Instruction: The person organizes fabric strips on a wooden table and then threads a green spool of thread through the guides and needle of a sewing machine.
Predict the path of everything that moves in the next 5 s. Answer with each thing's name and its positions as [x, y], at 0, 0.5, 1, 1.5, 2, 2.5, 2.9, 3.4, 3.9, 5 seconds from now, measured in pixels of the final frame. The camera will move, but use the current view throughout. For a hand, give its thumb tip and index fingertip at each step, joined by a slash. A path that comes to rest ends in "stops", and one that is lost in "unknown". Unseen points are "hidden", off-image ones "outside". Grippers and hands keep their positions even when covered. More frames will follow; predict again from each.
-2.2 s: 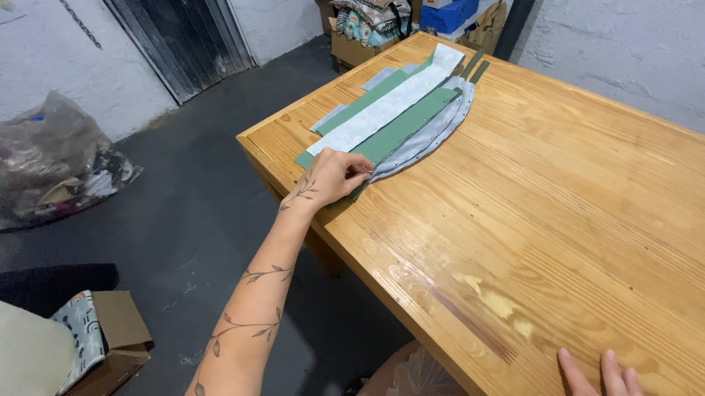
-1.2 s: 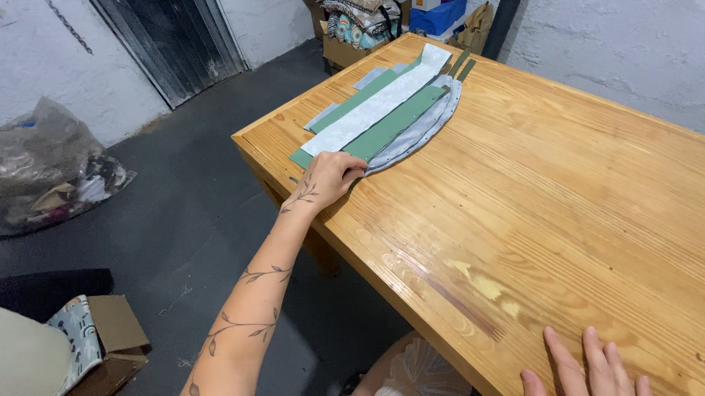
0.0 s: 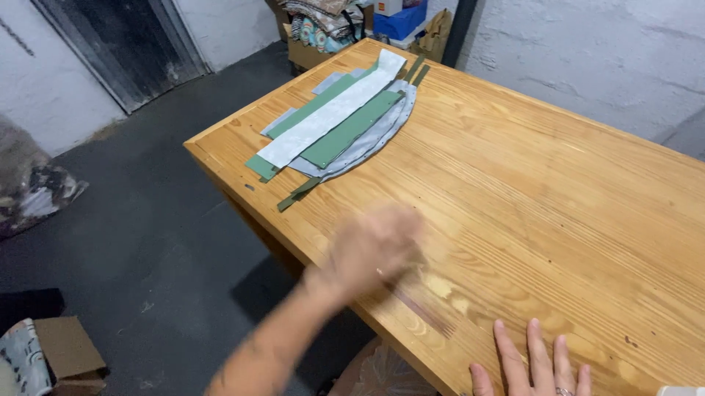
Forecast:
left hand: [405, 241]/[421, 226] [346, 140]/[352, 120] [347, 138]/[350, 124] [320, 131]/[323, 121] [327, 156]/[329, 148] [327, 141]/[331, 139] [365, 118]/[367, 110] [371, 121]/[367, 120] [367, 116]/[367, 117] [521, 364]/[522, 316]
right hand: [477, 359]/[502, 324] [475, 359]/[502, 324] [474, 362]/[502, 323] [475, 362]/[504, 323] [475, 363]/[504, 324] [471, 368]/[517, 317] [472, 361]/[506, 327] [475, 366]/[507, 331] [478, 367]/[510, 332] [496, 379]/[529, 326]

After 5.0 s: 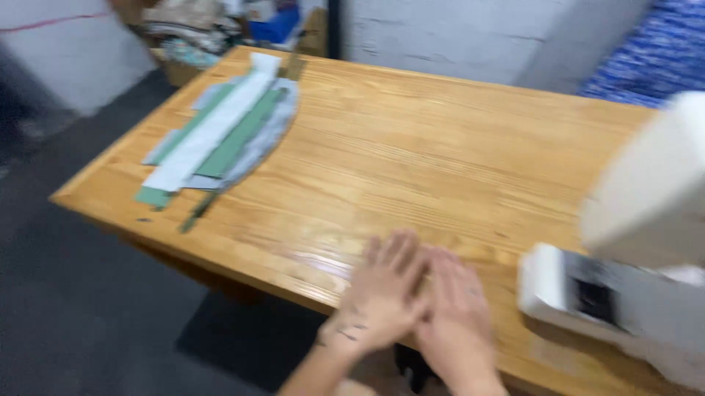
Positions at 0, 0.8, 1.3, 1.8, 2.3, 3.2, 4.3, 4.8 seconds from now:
left hand: [431, 290]/[426, 252] [386, 238]/[390, 236] [407, 294]/[396, 254] [457, 336]/[449, 294] [569, 387]/[568, 355] outside outside outside
right hand: [423, 312]/[434, 258] outside/[474, 361] outside/[489, 374] [458, 387]/[443, 359] outside outside outside outside

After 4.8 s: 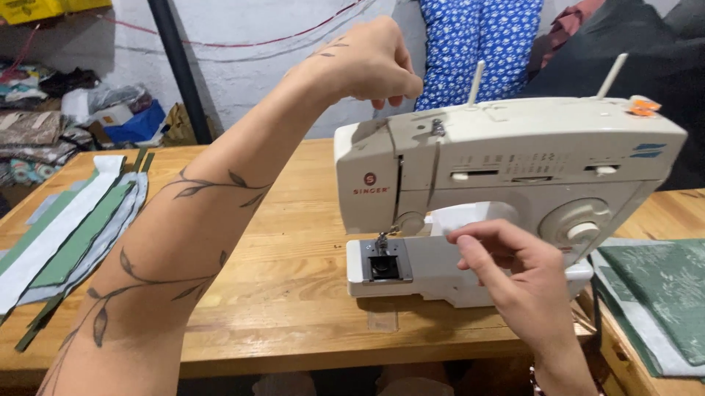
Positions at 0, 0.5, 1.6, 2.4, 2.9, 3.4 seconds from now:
left hand: [407, 94]/[397, 107] [371, 138]/[369, 150] [368, 237]/[370, 223] [347, 214]/[341, 215] [346, 206]/[346, 213] [340, 204]/[348, 210]
right hand: [464, 241]/[453, 242] [446, 265]/[440, 264] [470, 265]/[466, 265] [465, 268]/[461, 267] [466, 272]/[462, 271] [393, 293]/[388, 296]

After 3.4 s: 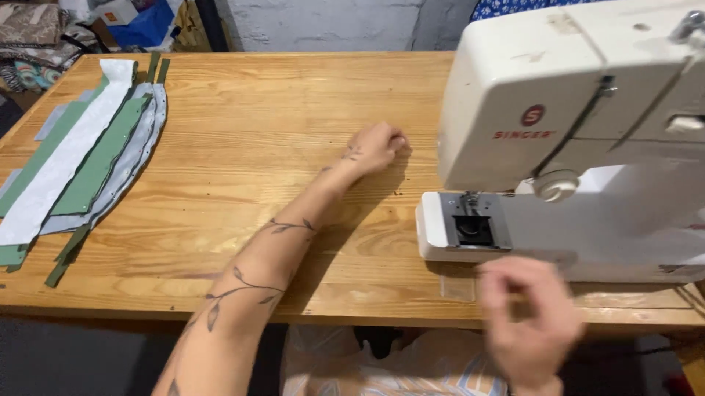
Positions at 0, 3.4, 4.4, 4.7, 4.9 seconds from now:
right hand: [495, 271]/[487, 273] outside outside outside outside

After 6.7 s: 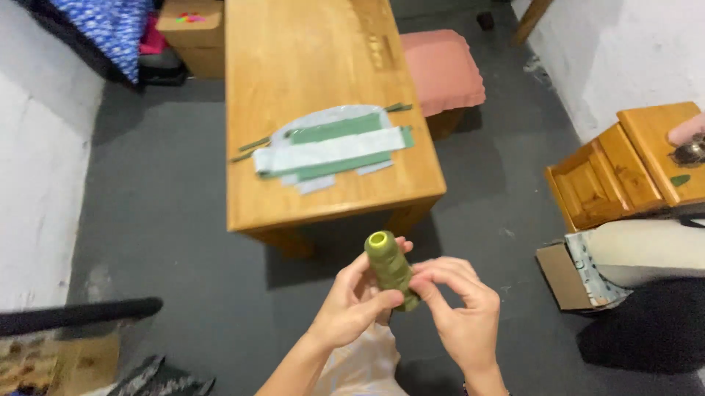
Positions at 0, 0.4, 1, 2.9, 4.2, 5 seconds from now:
olive green thread cone: [390, 270] [517, 109] [494, 26] outside outside outside
left hand: [401, 303]/[400, 249] [529, 116]/[524, 105] [501, 18]/[480, 24] outside outside outside
right hand: [414, 285]/[413, 291] [559, 99]/[546, 114] outside outside outside outside

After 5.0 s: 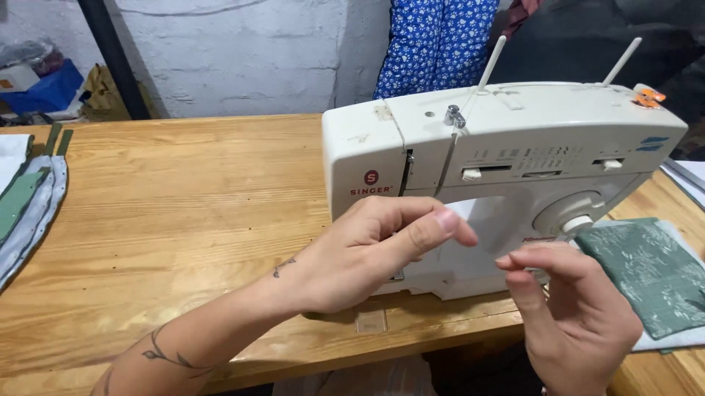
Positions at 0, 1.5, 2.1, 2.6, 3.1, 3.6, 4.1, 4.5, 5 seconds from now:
left hand: [451, 219]/[473, 251] [387, 163]/[393, 163] [392, 166]/[388, 171] [408, 188]/[401, 198] [398, 188]/[396, 199] [396, 133]/[396, 146] [429, 134]/[430, 144] [433, 130]/[431, 143] [438, 125]/[433, 139]
right hand: [512, 267]/[518, 256] outside/[700, 99] [684, 92]/[671, 99] [666, 79]/[664, 94] [655, 84]/[667, 97] [648, 88]/[651, 94] [636, 81]/[640, 87] [644, 87]/[645, 98] [655, 80]/[637, 79]

